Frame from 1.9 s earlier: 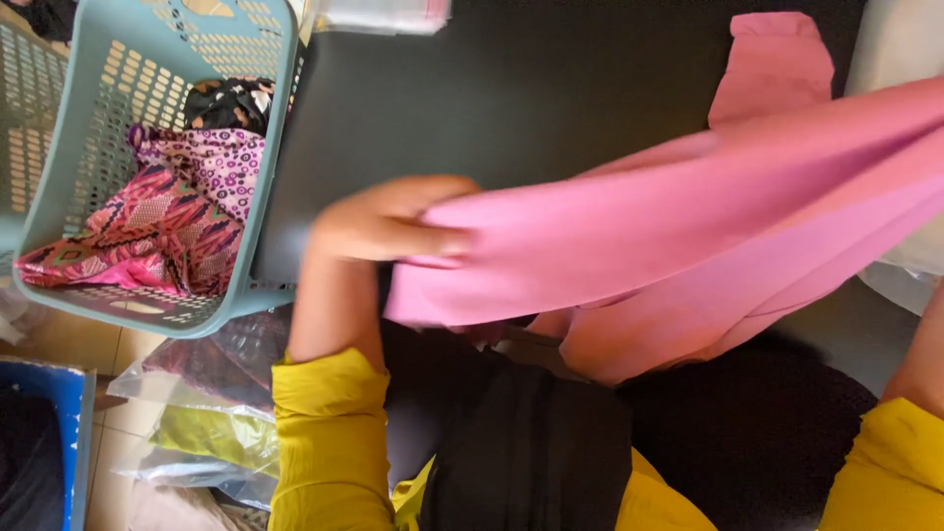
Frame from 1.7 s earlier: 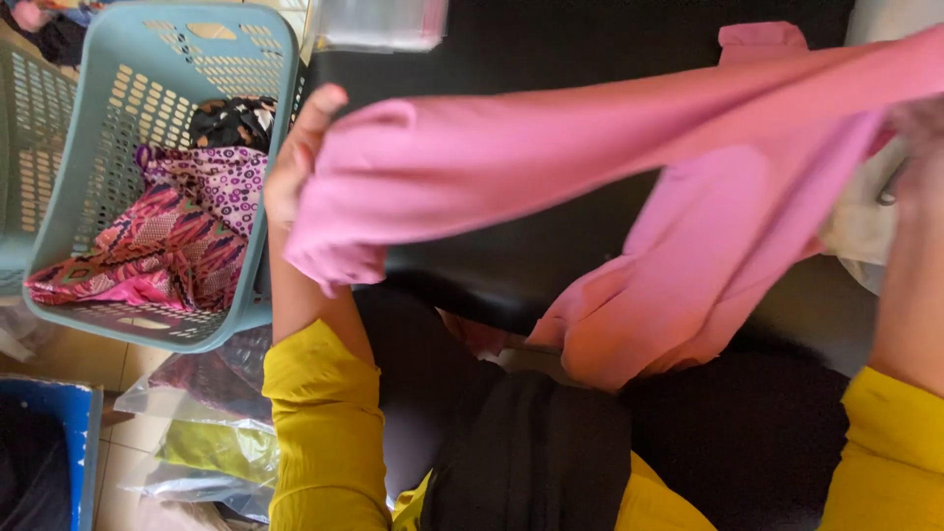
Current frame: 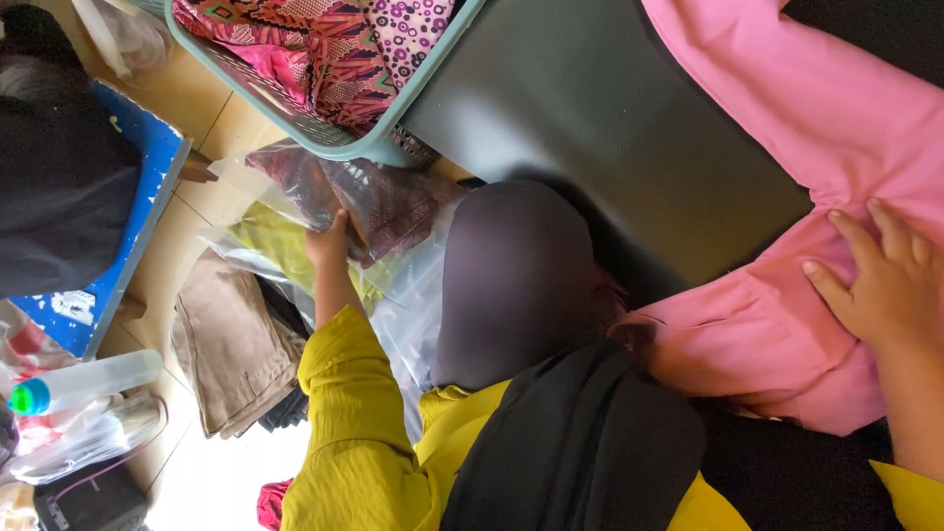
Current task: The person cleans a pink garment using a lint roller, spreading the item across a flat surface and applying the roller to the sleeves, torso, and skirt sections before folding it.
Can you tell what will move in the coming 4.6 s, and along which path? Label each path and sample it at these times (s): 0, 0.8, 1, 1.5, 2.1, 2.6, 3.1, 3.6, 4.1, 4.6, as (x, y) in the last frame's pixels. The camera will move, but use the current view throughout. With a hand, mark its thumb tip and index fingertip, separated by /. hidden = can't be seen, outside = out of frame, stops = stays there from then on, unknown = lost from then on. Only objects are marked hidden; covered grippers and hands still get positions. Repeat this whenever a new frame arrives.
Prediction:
pink long-sleeved dress: (833, 207) (829, 210) (825, 214) (899, 285) (888, 331) (907, 334) (932, 317) outside (932, 287) (936, 281)
gray-handled lint roller: hidden hidden hidden outside outside outside outside outside outside (796, 30)
maroon patterned garment in clear plastic bag: (354, 204) (318, 257) (324, 246) stops
left hand: (346, 211)/(324, 228) (317, 311)/(218, 288) (311, 252)/(240, 228) (731, 190)/(762, 149) (695, 129)/(661, 77) (671, 119)/(649, 78) (761, 190)/(772, 161) (809, 309)/(834, 271) (821, 278)/(885, 263) (692, 134)/(687, 132)
right hand: (809, 265)/(836, 214) (803, 271)/(831, 220) (803, 274)/(836, 221) (813, 314)/(828, 274) (905, 307)/outside outside (883, 336)/(895, 319) (877, 328)/(897, 286) (863, 308)/(884, 289) (875, 310)/(890, 286)

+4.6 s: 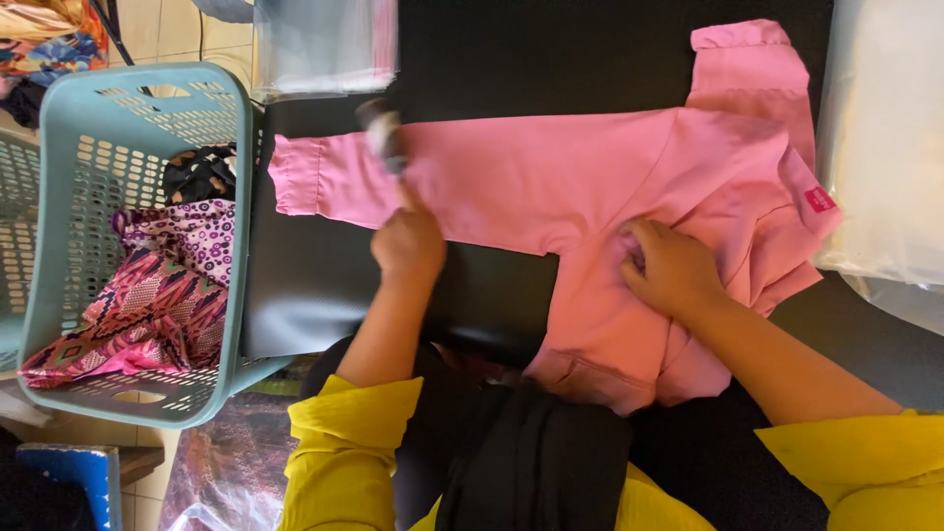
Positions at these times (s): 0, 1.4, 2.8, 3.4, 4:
gray-handled lint roller: (389, 150) (571, 215) (381, 162) (387, 178) (403, 185)
left hand: (419, 224)/(415, 224) (536, 279)/(542, 248) (416, 220)/(410, 220) (415, 230)/(414, 238) (415, 239)/(412, 238)

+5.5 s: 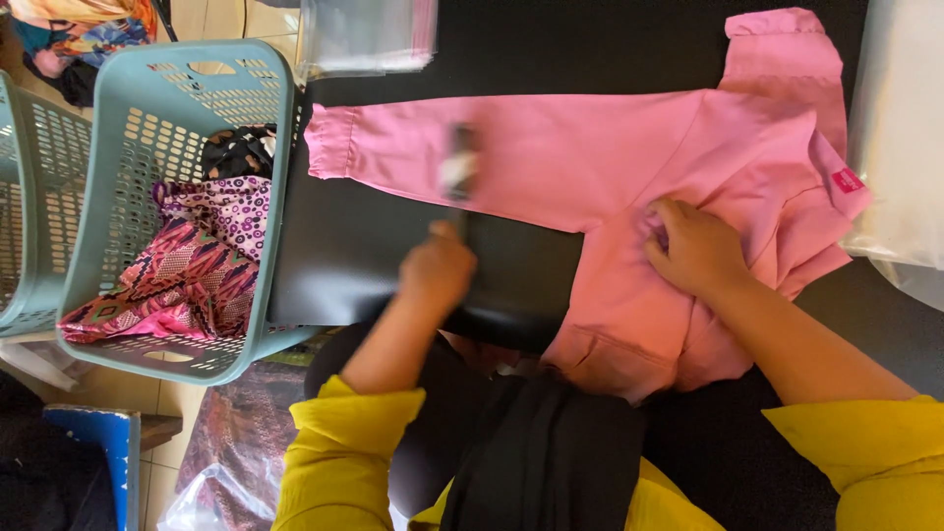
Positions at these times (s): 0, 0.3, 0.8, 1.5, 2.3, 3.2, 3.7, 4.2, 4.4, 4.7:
pink long-sleeved dress: (664, 202) (664, 202) (668, 197) (663, 196) (665, 192) (688, 206) (730, 222) (656, 233) (618, 228) (591, 220)
gray-handled lint roller: (459, 177) (462, 191) (519, 213) (405, 179) (492, 186) (414, 178) (661, 212) outside outside outside
left hand: (449, 250)/(433, 229) (447, 255)/(431, 237) (485, 276)/(474, 259) (412, 240)/(395, 231) (475, 264)/(464, 247) (423, 247)/(403, 240) (640, 304)/(614, 277) (580, 289)/(578, 224) (525, 250)/(495, 200) (493, 208)/(457, 185)
right hand: (652, 240)/(653, 215) (654, 240)/(655, 212) (654, 236)/(655, 210) (651, 234)/(650, 209) (653, 234)/(652, 208) (663, 240)/(660, 214) (606, 238)/(593, 249) outside (942, 180)/outside (693, 262)/(726, 155)

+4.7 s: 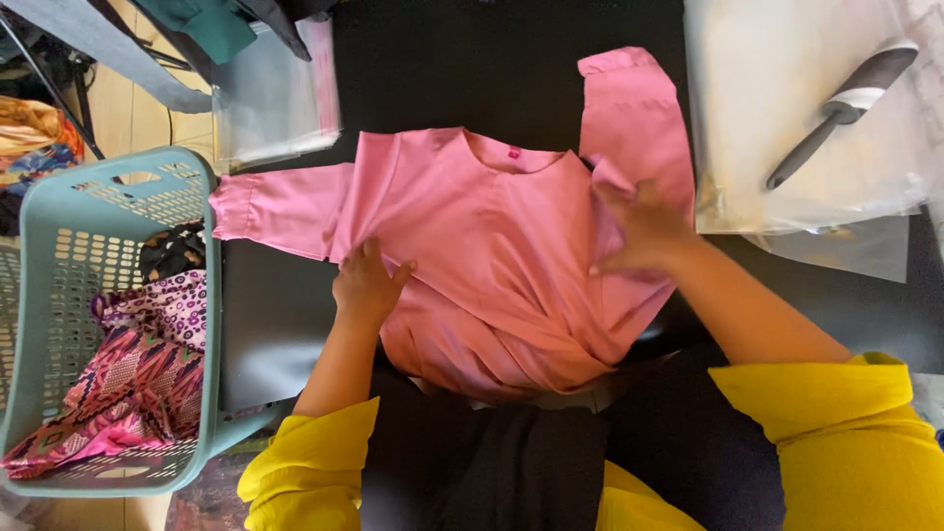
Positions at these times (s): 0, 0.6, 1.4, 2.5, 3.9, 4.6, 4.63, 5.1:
pink long-sleeved dress: (501, 258) (508, 198) (494, 206) (508, 198) (521, 227) (512, 221) (513, 220) (522, 223)
left hand: (412, 264)/(376, 250) (254, 196)/(268, 192) (390, 216)/(370, 194) (389, 289)/(378, 296) (396, 306)/(381, 292) (394, 298)/(378, 287) (390, 284)/(378, 275) (393, 176)/(396, 183)
right hand: (593, 278)/(598, 181) (706, 115)/(687, 95) (601, 134)/(632, 68) (629, 162)/(635, 160) (656, 130)/(663, 111) (647, 115)/(648, 83) (641, 113)/(650, 83) (628, 118)/(651, 85)

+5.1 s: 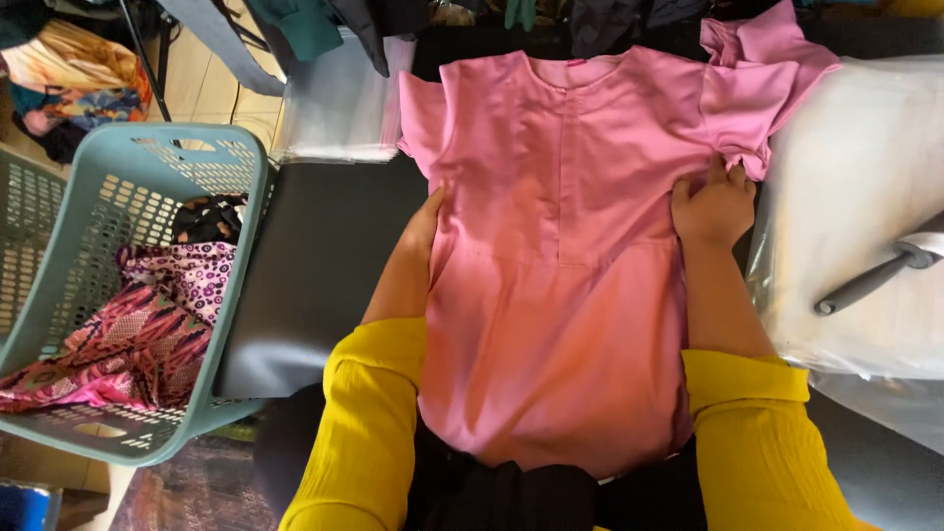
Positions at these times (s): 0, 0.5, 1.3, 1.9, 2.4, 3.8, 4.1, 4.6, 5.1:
pink long-sleeved dress: (558, 258) (544, 256) (559, 263) (567, 268) (554, 271) (568, 289) (561, 297) (561, 287) (545, 278)
gray-handled lint roller: (907, 255) (907, 255) hidden hidden hidden (911, 199) (580, 258) (538, 175) (499, 182)
left hand: (448, 186)/(446, 193) (313, 196)/(261, 166) (407, 324)/(396, 315) (404, 367)/(399, 371) (404, 335)/(410, 327) (403, 326)/(402, 328) (413, 336)/(391, 353) (405, 344)/(401, 350) (394, 339)/(387, 360)
right hand: (686, 182)/(716, 156) (673, 182)/(701, 155) (703, 297)/(685, 278) (701, 364)/(707, 368) (647, 335)/(632, 316) (919, 286)/(922, 256) (671, 318)/(657, 311) (584, 200)/(583, 187) (551, 184)/(548, 174)

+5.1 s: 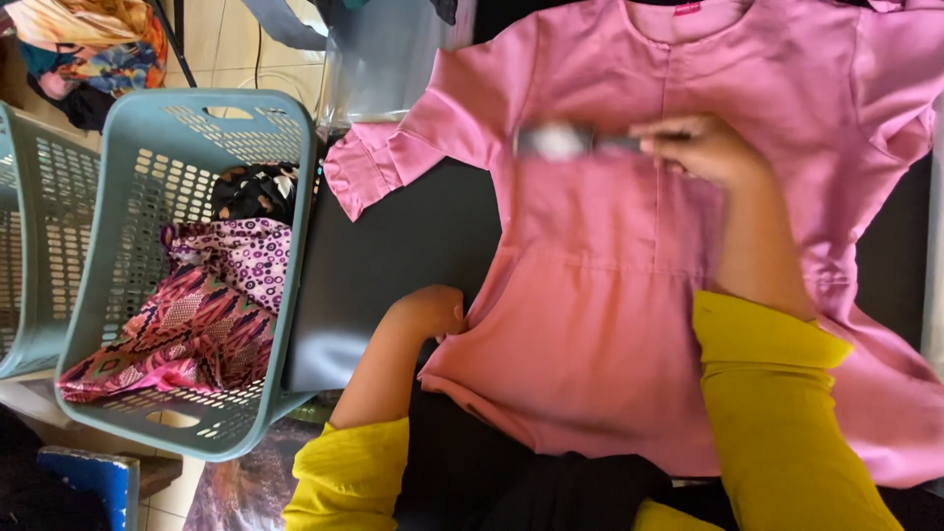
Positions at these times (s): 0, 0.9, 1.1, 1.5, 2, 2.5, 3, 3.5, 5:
gray-handled lint roller: (578, 142) (563, 218) (596, 81) (559, 176) (555, 194) (561, 195) (668, 196) (642, 199) (737, 170)
left hand: (460, 320)/(453, 342) (455, 323)/(444, 340) (458, 329)/(449, 338) (454, 331)/(450, 333) (454, 322)/(444, 339) (465, 288)/(466, 270) (491, 277)/(490, 239) (488, 273)/(477, 236) (483, 273)/(465, 224)
right hand: (644, 145)/(637, 131) (638, 186)/(619, 185) (648, 114)/(643, 100) (631, 152)/(619, 147) (625, 166)/(612, 165) (635, 165)/(621, 165) (744, 123)/(739, 134) (725, 117)/(721, 136) (902, 105)/(860, 125)

